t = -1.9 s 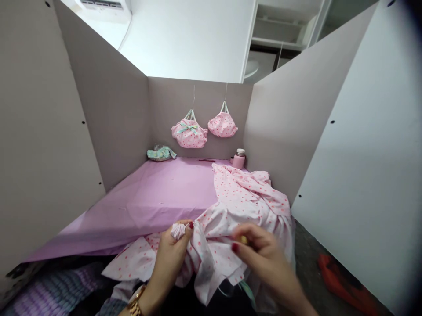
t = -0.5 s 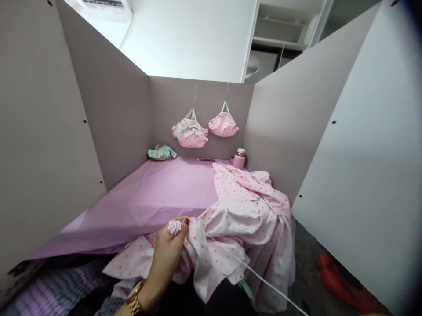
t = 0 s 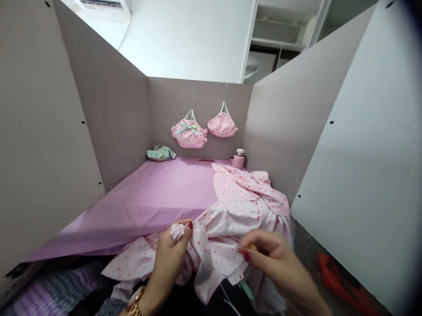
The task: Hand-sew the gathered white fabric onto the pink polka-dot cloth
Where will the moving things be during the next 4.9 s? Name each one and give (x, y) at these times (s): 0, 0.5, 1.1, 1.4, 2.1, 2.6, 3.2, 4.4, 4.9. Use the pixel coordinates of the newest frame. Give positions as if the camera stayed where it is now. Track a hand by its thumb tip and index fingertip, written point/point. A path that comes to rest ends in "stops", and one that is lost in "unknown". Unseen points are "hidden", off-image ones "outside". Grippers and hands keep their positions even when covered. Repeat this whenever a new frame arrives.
gathered white fabric: (178, 232) (183, 235) (182, 235) (187, 239) (186, 240) (187, 240) (188, 242) (189, 245) (189, 240)
needle with white thread: (240, 250) (205, 239) (206, 251) (211, 235) (213, 236) (210, 238) stops
left hand: (191, 225)/(194, 226) (197, 229)/(199, 230) (196, 230)/(199, 231) (204, 236)/(206, 238) (204, 236)/(204, 243) (204, 237)/(205, 241) (205, 239)/(207, 244) stops
right hand: (225, 247)/(223, 248) (204, 244)/(204, 249) (207, 251)/(207, 251) (213, 235)/(214, 242) (221, 237)/(219, 246) (218, 241)/(208, 241) (217, 244)/(207, 235) (217, 246)/(204, 238) (217, 244)/(208, 242)

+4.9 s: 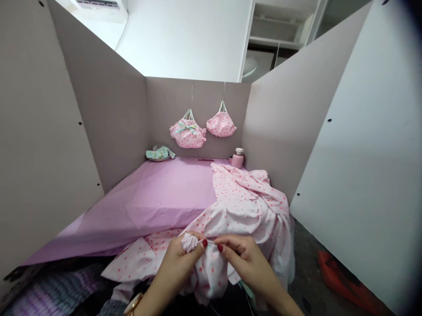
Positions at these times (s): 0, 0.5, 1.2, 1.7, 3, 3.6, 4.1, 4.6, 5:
gathered white fabric: (190, 242) (191, 242) (191, 243) (170, 226) (180, 233) (184, 236) (180, 233) (180, 234) (183, 237)
needle with white thread: (212, 242) (213, 245) (213, 245) (214, 277) hidden (224, 250) (218, 251) (213, 252) (208, 253)
left hand: (209, 240)/(206, 246) (212, 245)/(208, 249) (213, 244)/(211, 249) (186, 220)/(187, 223) (195, 226)/(197, 228) (199, 231)/(202, 232) stops
right hand: (218, 246)/(209, 243) (218, 248)/(212, 251) (217, 245)/(214, 249) (225, 274)/(215, 263) unknown

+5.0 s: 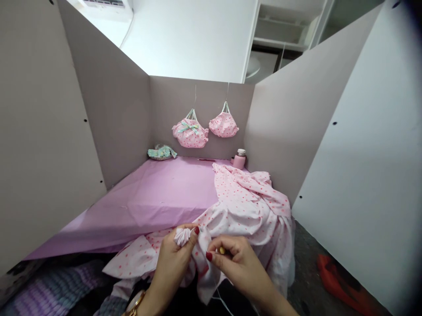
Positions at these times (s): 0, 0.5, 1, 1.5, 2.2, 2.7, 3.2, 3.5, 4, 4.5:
gathered white fabric: (183, 235) (183, 235) (186, 239) (186, 241) (187, 241) (188, 243) (187, 244) (188, 241) stops
needle with white thread: (208, 252) (215, 238) (217, 234) (211, 236) (209, 236) (210, 239) (209, 238) (210, 239) (212, 242) (213, 245)
left hand: (197, 230)/(199, 231) (199, 231)/(200, 231) (203, 237)/(204, 241) (204, 238)/(205, 240) (204, 237)/(206, 238) (204, 239)/(207, 241) (206, 241)/(206, 245) (205, 240)/(205, 243) (210, 241)/(206, 244) (212, 243)/(207, 249)
right hand: (208, 258)/(208, 266) (217, 244)/(213, 242) (222, 234)/(226, 243) (220, 239)/(214, 246) (219, 243)/(206, 238) (219, 246)/(206, 235) (220, 247)/(205, 239) (219, 246)/(206, 239) (217, 247)/(208, 242) (217, 249)/(209, 249)

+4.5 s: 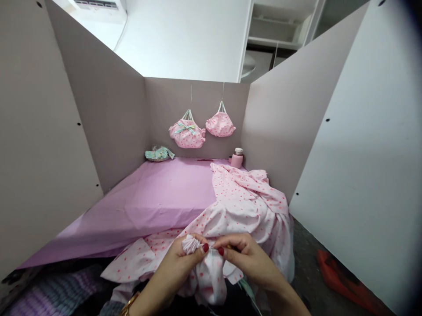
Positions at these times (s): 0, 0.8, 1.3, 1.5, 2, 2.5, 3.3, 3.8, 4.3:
gathered white fabric: (191, 244) (187, 239) (178, 235) (189, 243) (184, 236) (179, 234) (181, 235) (177, 232) (178, 233)
needle with white thread: (213, 246) (211, 239) (211, 241) (203, 238) (235, 254) (245, 266) (264, 289) hidden hidden
left hand: (212, 244)/(207, 250) (209, 237)/(207, 241) (194, 228)/(194, 230) (205, 238)/(207, 242) (200, 231)/(200, 234) (195, 228)/(196, 227) (196, 229)/(197, 231) (192, 225)/(194, 226) (194, 227)/(194, 226)
right hand: (217, 249)/(210, 250) (216, 238)/(211, 228) (217, 248)/(212, 247) (210, 241)/(200, 238) (267, 263)/(256, 273) unknown

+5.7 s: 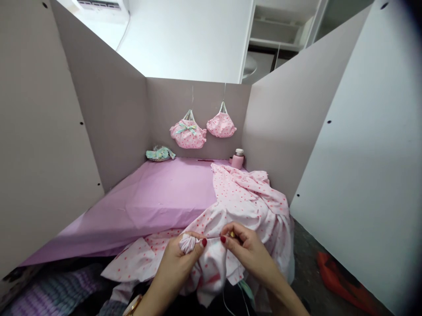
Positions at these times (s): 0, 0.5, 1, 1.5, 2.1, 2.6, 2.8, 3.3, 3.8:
pink polka-dot cloth: (228, 217) (227, 220) (228, 220) (227, 222) (228, 222) (228, 223) (228, 223) (227, 218) (229, 226)
gathered white fabric: (188, 243) (187, 243) (188, 243) (188, 245) (188, 244) (190, 244) (191, 243) (191, 245) (176, 231)
needle with white thread: (215, 238) (210, 238) (210, 238) (210, 239) (210, 240) (212, 243) (213, 245) (211, 243) (218, 287)
left hand: (205, 240)/(205, 246) (203, 238)/(207, 239) (204, 239)/(209, 238) (205, 240)/(208, 243) (205, 240)/(206, 245) (208, 241)/(206, 246) (212, 242)/(207, 248) (213, 244)/(209, 249) (193, 225)/(192, 228)
right hand: (223, 235)/(224, 240) (223, 244)/(211, 245) (222, 245)/(209, 236) (221, 247)/(207, 239) (220, 247)/(208, 241) (218, 249)/(210, 245) (215, 248)/(210, 250) (215, 242)/(210, 237) (224, 275)/(214, 273)

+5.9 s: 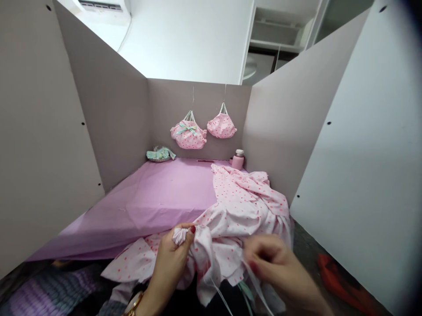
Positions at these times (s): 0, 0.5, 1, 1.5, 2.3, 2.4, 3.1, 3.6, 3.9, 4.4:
gathered white fabric: (180, 235) (183, 237) (184, 238) (181, 235) (187, 242) stops
needle with white thread: hidden (210, 256) (205, 245) (225, 288) (211, 237) stops
left hand: (195, 229)/(196, 231) (197, 229)/(199, 232) (198, 232)/(200, 233) (196, 228)/(197, 230) (204, 238)/(205, 242) stops

